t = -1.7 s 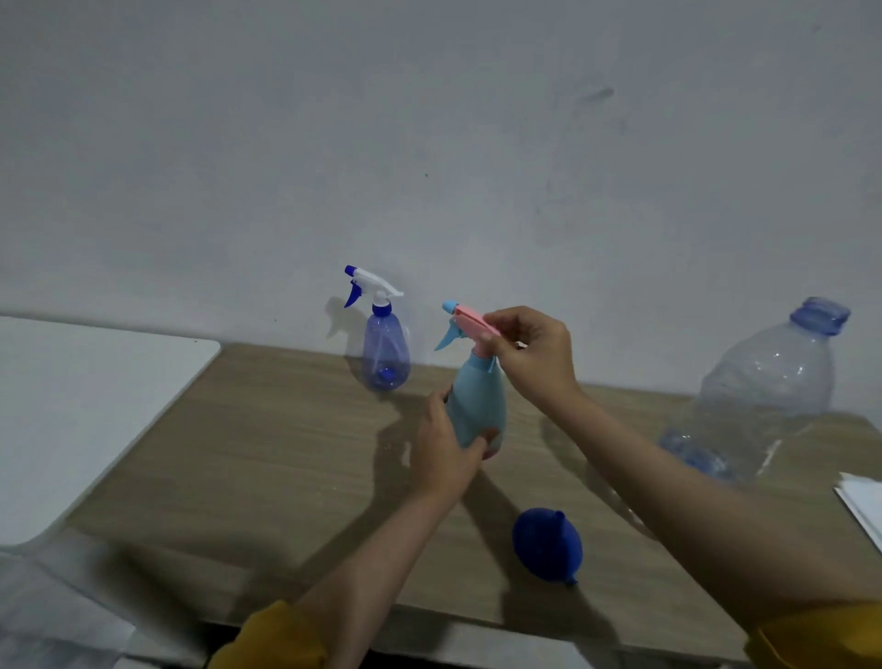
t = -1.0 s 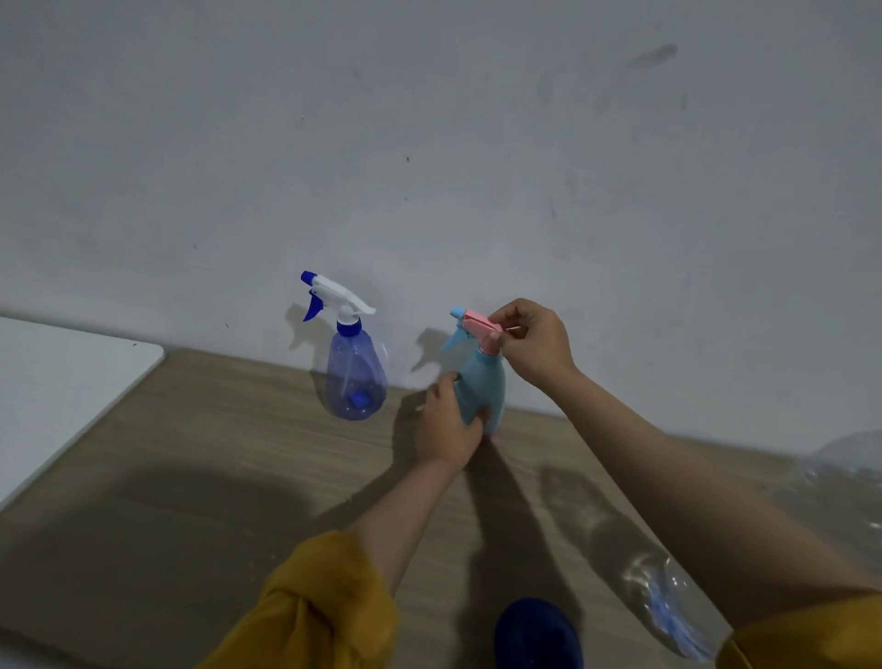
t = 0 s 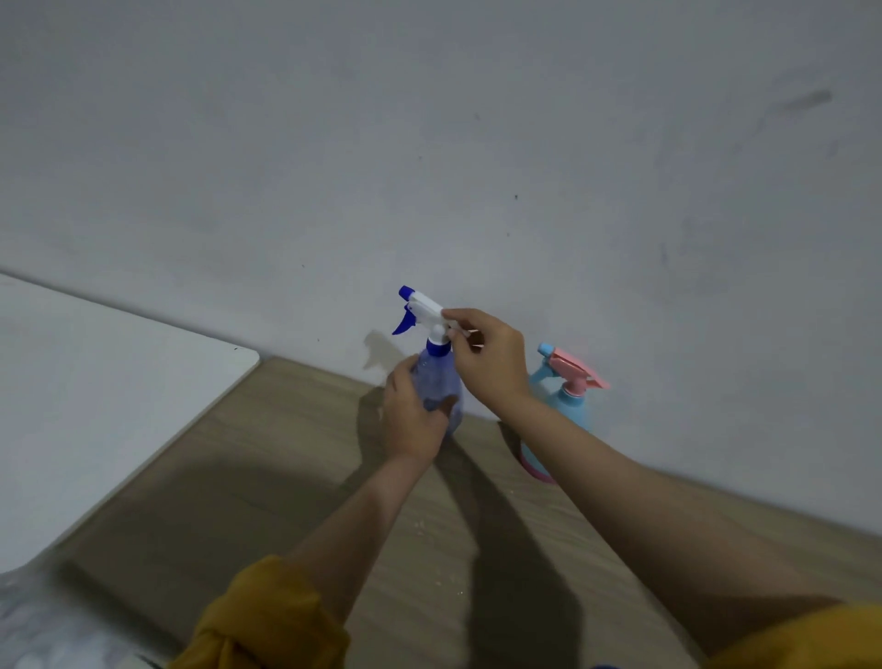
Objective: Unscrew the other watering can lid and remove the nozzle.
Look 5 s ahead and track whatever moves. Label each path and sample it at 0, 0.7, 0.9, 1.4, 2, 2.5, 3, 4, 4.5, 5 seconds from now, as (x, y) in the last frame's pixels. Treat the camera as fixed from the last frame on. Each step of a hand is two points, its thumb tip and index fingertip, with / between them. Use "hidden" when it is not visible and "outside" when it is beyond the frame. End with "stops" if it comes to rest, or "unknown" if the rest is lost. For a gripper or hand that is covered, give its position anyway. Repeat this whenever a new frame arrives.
translucent blue spray bottle body: (438, 388) (538, 609) (540, 621) (527, 607) (524, 608) (529, 616) (537, 632) (539, 639) stops
white and blue spray nozzle: (426, 312) (541, 523) (550, 548) (554, 550) (573, 598) (580, 604) (574, 617) (589, 645) (581, 634) (729, 585)
left hand: (458, 391)/(420, 360) (580, 666)/(526, 582) outside/(528, 594) outside/(521, 605) outside/(519, 625) outside/(531, 626) outside/(531, 623) outside/(528, 611) outside/(533, 625) outside/(519, 604)
right hand: (457, 333)/(445, 314) (589, 562)/(576, 531) (592, 599)/(596, 556) (532, 579)/(567, 559) (542, 613)/(586, 556) (551, 622)/(591, 553) (546, 621)/(583, 557) (553, 648)/(583, 561) (553, 630)/(582, 548) (638, 558)/(718, 488)

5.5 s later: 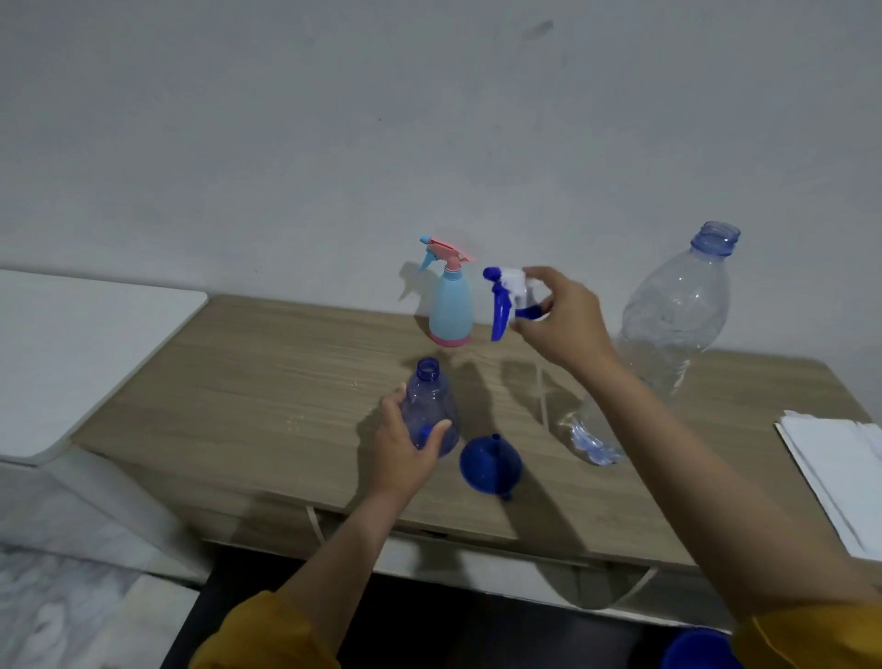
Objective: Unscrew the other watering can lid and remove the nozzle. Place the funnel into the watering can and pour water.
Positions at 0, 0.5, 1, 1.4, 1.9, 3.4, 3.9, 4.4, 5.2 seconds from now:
white and blue spray nozzle: (513, 287) (503, 391) stops
blue funnel: (491, 463) (491, 463) (482, 455) (493, 415) (468, 311) (415, 339) (417, 335) (423, 333) (426, 327)
large clear plastic water bottle: (659, 338) (659, 338) (659, 338) (659, 338) (659, 338) (659, 338) (638, 338) (611, 339) (602, 424)
left hand: (445, 426)/(408, 396) (441, 415)/(401, 382) (437, 414)/(399, 384) (437, 417)/(398, 385) (435, 418)/(399, 379) (449, 388)/(365, 341) (451, 349)/(393, 310) (454, 349)/(396, 306) (441, 348)/(396, 302)
right hand: (518, 320)/(519, 277) (516, 409)/(521, 391) (467, 477)/(466, 419) (477, 442)/(479, 386) (458, 336)/(496, 309) (498, 353)/(536, 319) (611, 288)/(731, 211) (573, 288)/(630, 194) (492, 377)/(453, 297)

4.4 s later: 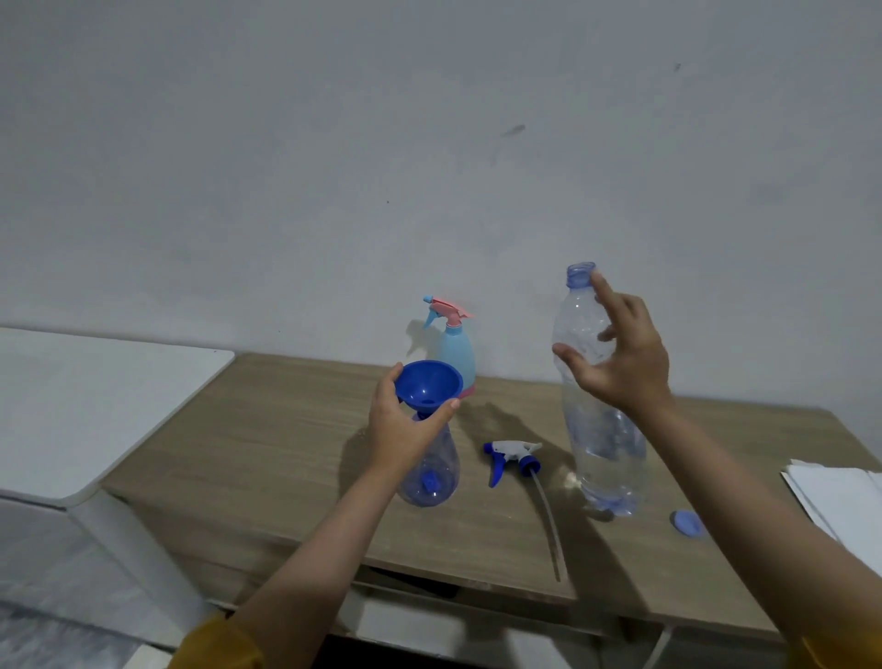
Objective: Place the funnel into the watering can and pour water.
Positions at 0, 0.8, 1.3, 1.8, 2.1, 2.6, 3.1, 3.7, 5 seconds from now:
blue funnel: (429, 386) (432, 382) (429, 384) (429, 383) (430, 382) (430, 381) (432, 382) (442, 383) (459, 372)
large clear plastic water bottle: (598, 393) (594, 473) (600, 460) (605, 449) (605, 445) (580, 450) (596, 396) (607, 386) (607, 386)
left hand: (457, 400)/(406, 363) (444, 400)/(405, 360) (443, 403)/(403, 362) (445, 403)/(405, 358) (446, 400)/(406, 356) (445, 400)/(407, 357) (447, 402)/(410, 360) (456, 402)/(417, 359) (434, 437)/(415, 415)
right hand: (558, 346)/(599, 269) (490, 424)/(455, 353) (487, 429)/(448, 361) (486, 427)/(442, 365) (488, 423)/(444, 362) (475, 402)/(449, 325) (558, 346)/(594, 264) (576, 366)/(635, 311) (437, 404)/(436, 347)

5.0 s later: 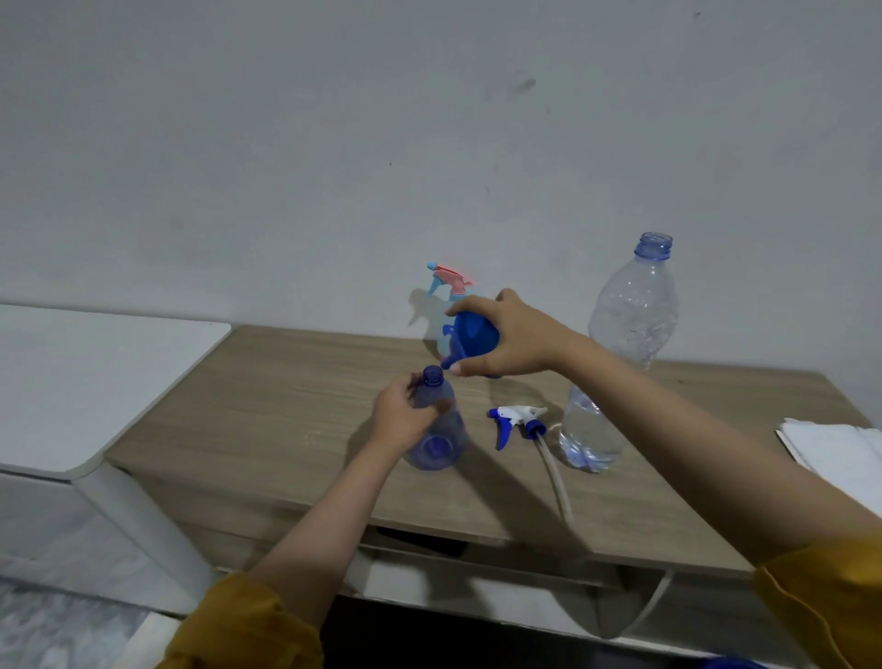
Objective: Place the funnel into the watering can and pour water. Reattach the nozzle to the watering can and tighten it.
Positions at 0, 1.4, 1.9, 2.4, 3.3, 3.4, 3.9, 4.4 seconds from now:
white and blue spray nozzle: (517, 418) (512, 417) (502, 413) (476, 306) (421, 312) (417, 335) (422, 351) (437, 347)
blue funnel: (473, 335) (485, 496) stops
right hand: (453, 366)/(449, 310) (512, 434)/(519, 397) (507, 430)/(516, 414) (482, 334)/(493, 290) (425, 346)/(435, 302) (426, 364)/(431, 324) (425, 380)/(446, 339) (426, 386)/(435, 360)

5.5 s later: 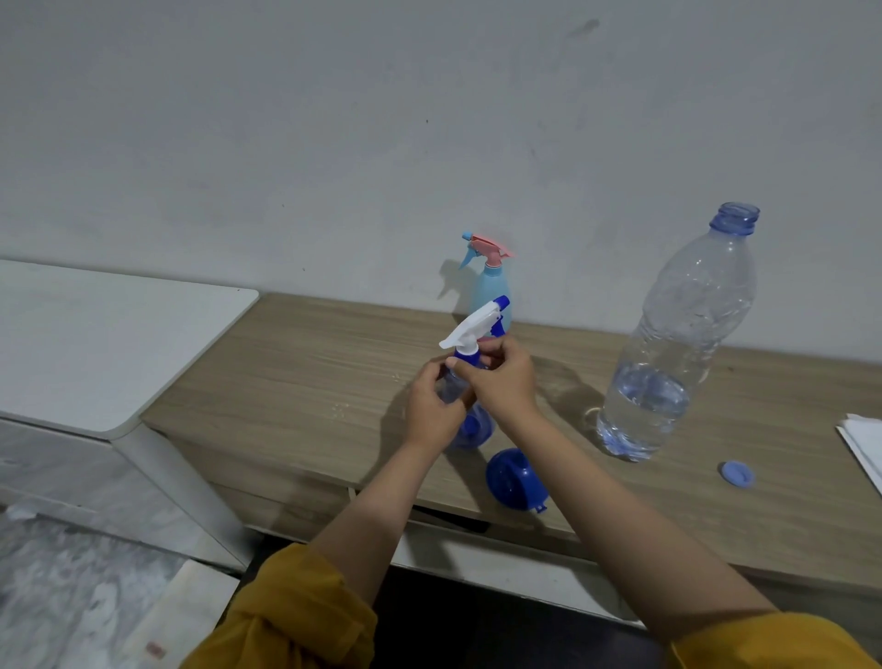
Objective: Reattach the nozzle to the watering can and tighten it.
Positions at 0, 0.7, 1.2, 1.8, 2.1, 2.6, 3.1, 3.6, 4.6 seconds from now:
translucent blue spray bottle body: (466, 407) (463, 408) (458, 406) (442, 521) (390, 578) (330, 551) (421, 518) (398, 385) (412, 283)
white and blue spray nozzle: (474, 326) (470, 325) (472, 325) (410, 380) (367, 431) (307, 415) (385, 387) (391, 267) (394, 219)
left hand: (477, 386)/(461, 361) (475, 385)/(460, 362) (468, 418)/(456, 363) (334, 423)/(313, 384) (311, 434)/(296, 392) (297, 441)/(287, 397) (346, 433)/(331, 383) (415, 377)/(399, 329) (427, 288)/(413, 272)
right hand: (448, 361)/(473, 347) (448, 357)/(457, 346) (441, 354)/(484, 322) (423, 403)/(419, 416) (404, 455)/(395, 467) (339, 433)/(344, 439) (406, 404)/(420, 415) (408, 271)/(416, 299) (415, 242)/(421, 228)

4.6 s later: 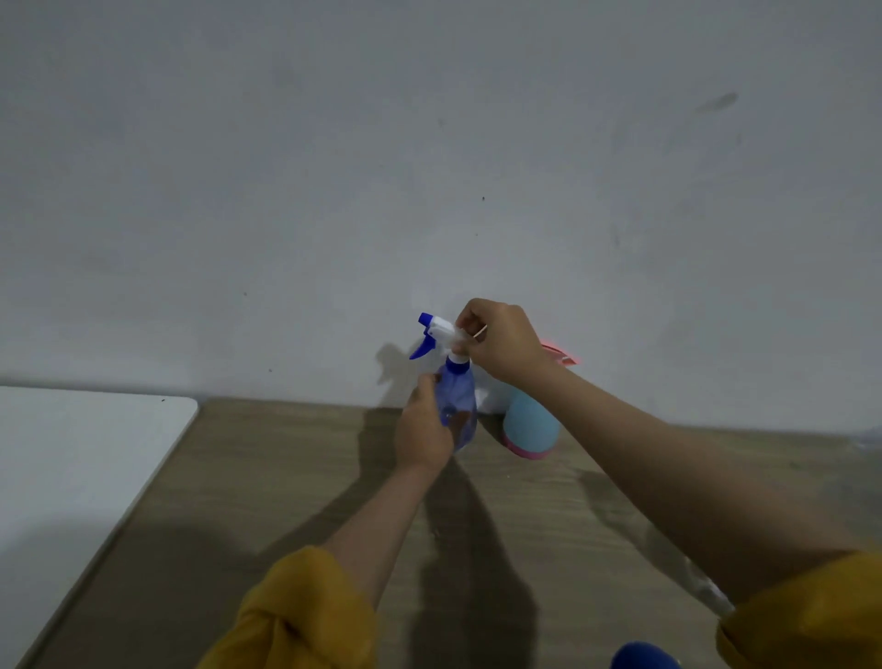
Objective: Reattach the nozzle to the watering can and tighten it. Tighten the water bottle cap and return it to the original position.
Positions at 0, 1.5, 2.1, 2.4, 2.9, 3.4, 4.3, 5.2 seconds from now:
translucent blue spray bottle body: (456, 407) (496, 427) (496, 427) (496, 427) (496, 427) (496, 427) (496, 427) hidden
large clear plastic water bottle: (834, 517) (854, 495) (832, 491) (831, 491) (829, 487) (828, 476) (818, 463) (760, 564)
small blue bottle cap: hidden (846, 618) outside outside outside stops
left hand: (469, 406)/(445, 382) outside outside outside outside outside outside outside
right hand: (457, 351)/(462, 330) (864, 637)/(848, 586) outside outside outside outside outside outside

